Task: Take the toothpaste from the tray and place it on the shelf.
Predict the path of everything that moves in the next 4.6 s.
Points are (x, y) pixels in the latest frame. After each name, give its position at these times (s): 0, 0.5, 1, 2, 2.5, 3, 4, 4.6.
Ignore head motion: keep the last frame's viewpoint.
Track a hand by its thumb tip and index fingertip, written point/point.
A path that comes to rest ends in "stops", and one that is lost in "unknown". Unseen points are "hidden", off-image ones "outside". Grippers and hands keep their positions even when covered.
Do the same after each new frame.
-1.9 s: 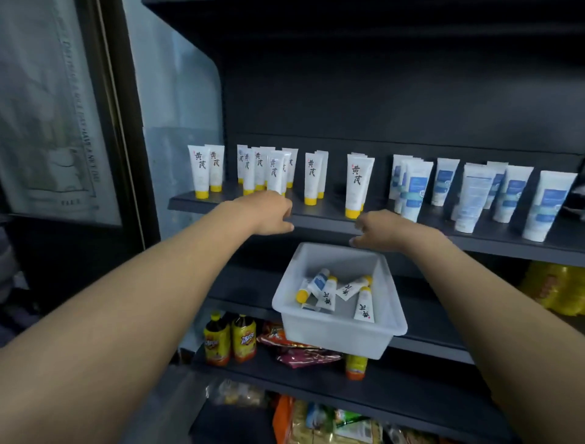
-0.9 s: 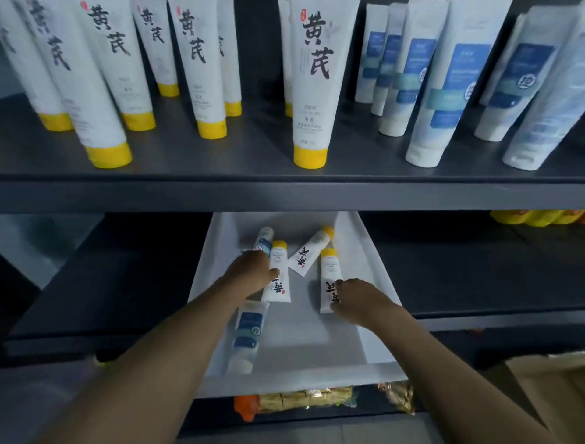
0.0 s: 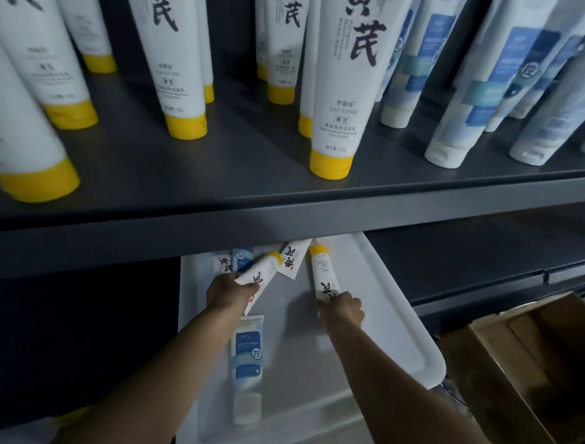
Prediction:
white tube with yellow cap: (259, 277) (262, 284) (279, 278) hidden hidden hidden hidden outside
white tube with yellow cap: (324, 273) (322, 278) (333, 291) outside hidden (184, 53) (187, 72) (187, 72)
left hand: (257, 285)/(247, 281) (260, 265)/(256, 268) (266, 259)/(268, 266) unknown
right hand: (319, 299)/(336, 300) (316, 294)/(324, 299) (353, 268)/(350, 280) unknown

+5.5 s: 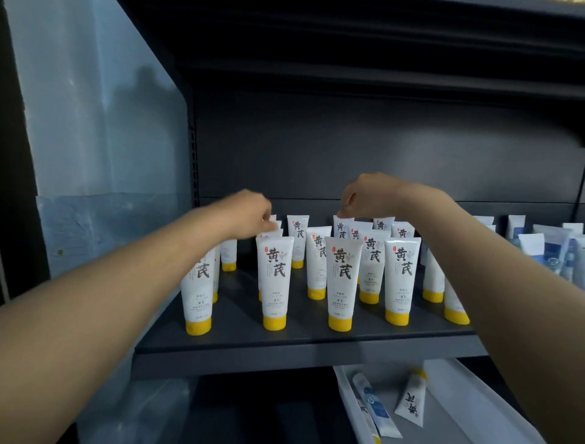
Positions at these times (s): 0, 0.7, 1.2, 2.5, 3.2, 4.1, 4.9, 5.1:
white tube with blue label: outside outside outside outside outside (443, 440) outside outside
white tube with yellow cap: (413, 396) (413, 396) (413, 396) (413, 396) (414, 396) (462, 426) outside outside
left hand: (279, 224)/(266, 223) (444, 267)/(392, 267) outside/(484, 423) outside (409, 442)/(399, 435) (435, 413)/(432, 408) (577, 381)/(578, 356) (577, 317)/outside
right hand: (335, 211)/(349, 212) (503, 277)/(489, 255) outside/(570, 394) (464, 435)/(482, 434) (409, 406)/(420, 418) (479, 415)/(483, 420) outside outside

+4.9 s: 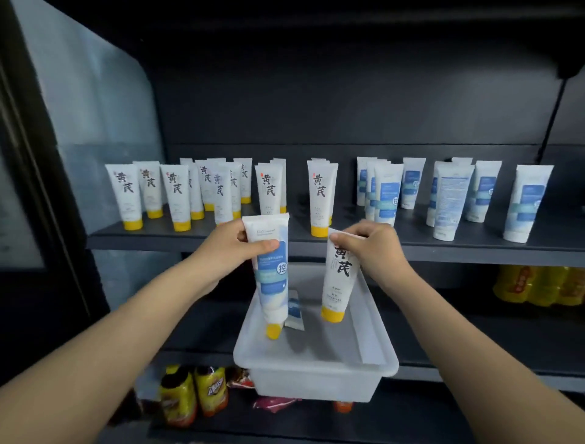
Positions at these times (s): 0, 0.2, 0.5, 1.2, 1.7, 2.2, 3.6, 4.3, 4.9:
white tube with blue label: (271, 267) (227, 220) (149, 145) (43, 64) (76, 105) (114, 136) (86, 104) (146, 78) (345, 100)
white tube with yellow cap: (340, 276) (317, 238) (249, 181) (167, 109) (174, 129) (182, 161) (176, 176) (176, 176) hidden
left hand: (278, 241)/(278, 225) (237, 190)/(239, 175) (168, 114)/(170, 104) (60, 39)/(57, 32) (87, 89)/(85, 82) (121, 123)/(122, 117) (96, 88)/(91, 78) (157, 49)/(151, 39) (359, 64)/(359, 54)
right hand: (330, 234)/(337, 243) (299, 187)/(310, 200) (215, 121)/(230, 133) (134, 69)/(150, 75) (153, 100)/(164, 103) (171, 147)/(177, 144) (169, 129)/(185, 130) (248, 118)/(265, 111) (406, 132)/(426, 126)

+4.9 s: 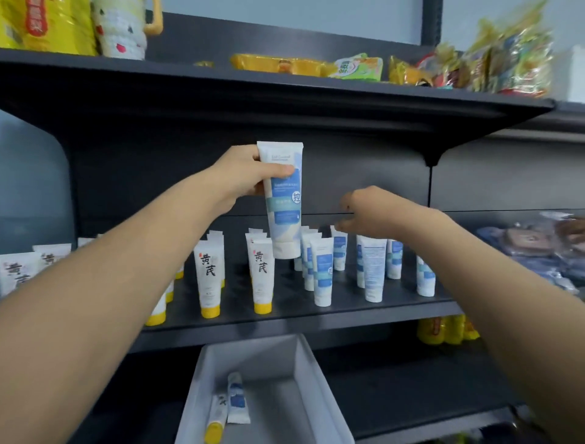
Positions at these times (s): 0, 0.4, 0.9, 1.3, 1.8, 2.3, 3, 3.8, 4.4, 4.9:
white tube with blue label: (283, 200) (345, 184) (352, 175) (351, 190) (348, 223) (343, 246) stops
left hand: (292, 171)/(291, 163) (353, 162)/(349, 153) (358, 155)/(354, 148) (356, 175)/(355, 171) (352, 211)/(349, 204) (346, 235)/(344, 228) (344, 218)/(340, 217) (304, 195)/(293, 193) (269, 274)/(253, 263) (206, 383)/(196, 365)
right hand: (335, 222)/(349, 215) (390, 218)/(398, 212) (388, 206)/(391, 198) (380, 205)/(383, 200) (370, 215)/(369, 210) (363, 221)/(360, 216) (363, 216)/(363, 212) (339, 204)/(347, 201) (331, 272)/(332, 257) (289, 371)/(292, 337)

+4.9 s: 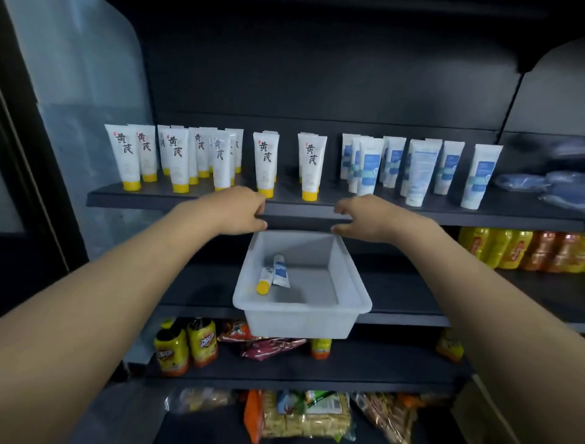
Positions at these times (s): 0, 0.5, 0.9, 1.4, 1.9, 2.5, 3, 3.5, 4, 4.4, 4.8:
white tube with yellow cap: (265, 280) (265, 280) (265, 280) (269, 277) (271, 297) (273, 303) (282, 306) (296, 287) (311, 247) (360, 229) (435, 197)
white tube with blue label: (281, 271) (281, 271) (281, 271) (281, 271) (284, 272) (292, 276) (318, 280) (339, 270) (359, 244) (424, 235) (497, 214)
left hand: (267, 222)/(259, 213) (257, 258)/(254, 253) (266, 265)/(258, 268) (273, 278)/(265, 282) (280, 291)/(269, 298) (279, 283)/(268, 296) (288, 300)/(280, 301) (298, 282)/(298, 268) (317, 226)/(314, 223) (379, 210)/(374, 196) (471, 156)/(457, 151)
right hand: (329, 227)/(334, 208) (295, 271)/(304, 260) (302, 275)/(311, 274) (298, 274)/(304, 280) (291, 274)/(296, 285) (302, 281)/(305, 284) (334, 276)/(334, 277) (352, 248)/(352, 254) (375, 216)/(372, 222) (440, 188)/(439, 199) (512, 159)/(515, 170)

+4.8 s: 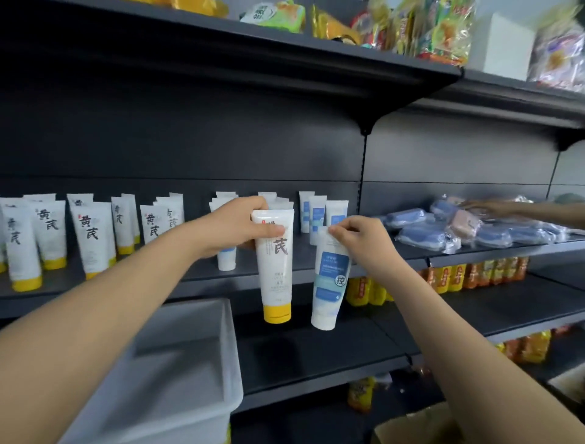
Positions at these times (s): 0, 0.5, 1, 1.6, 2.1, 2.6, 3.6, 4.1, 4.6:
white tube with yellow cap: (275, 265) (319, 194) (318, 139) (312, 157) (312, 187) (309, 200) (300, 205) (293, 198) (290, 182)
white tube with blue label: (331, 277) (376, 211) (378, 181) (351, 185) (341, 195) (338, 203) (326, 202) (313, 199) (314, 197)
left hand: (284, 228)/(269, 225) (328, 164)/(323, 160) (325, 115)/(321, 110) (320, 140)/(316, 136) (317, 178)/(313, 172) (311, 200)/(308, 198) (304, 191)/(301, 188) (296, 183)/(294, 181) (293, 167)/(291, 166)
right hand: (328, 225)/(330, 236) (370, 165)/(373, 178) (372, 142)/(373, 150) (345, 158)/(349, 165) (334, 170)/(338, 176) (330, 179)/(334, 183) (320, 179)/(322, 185) (307, 193)/(309, 198) (315, 180)/(318, 183)

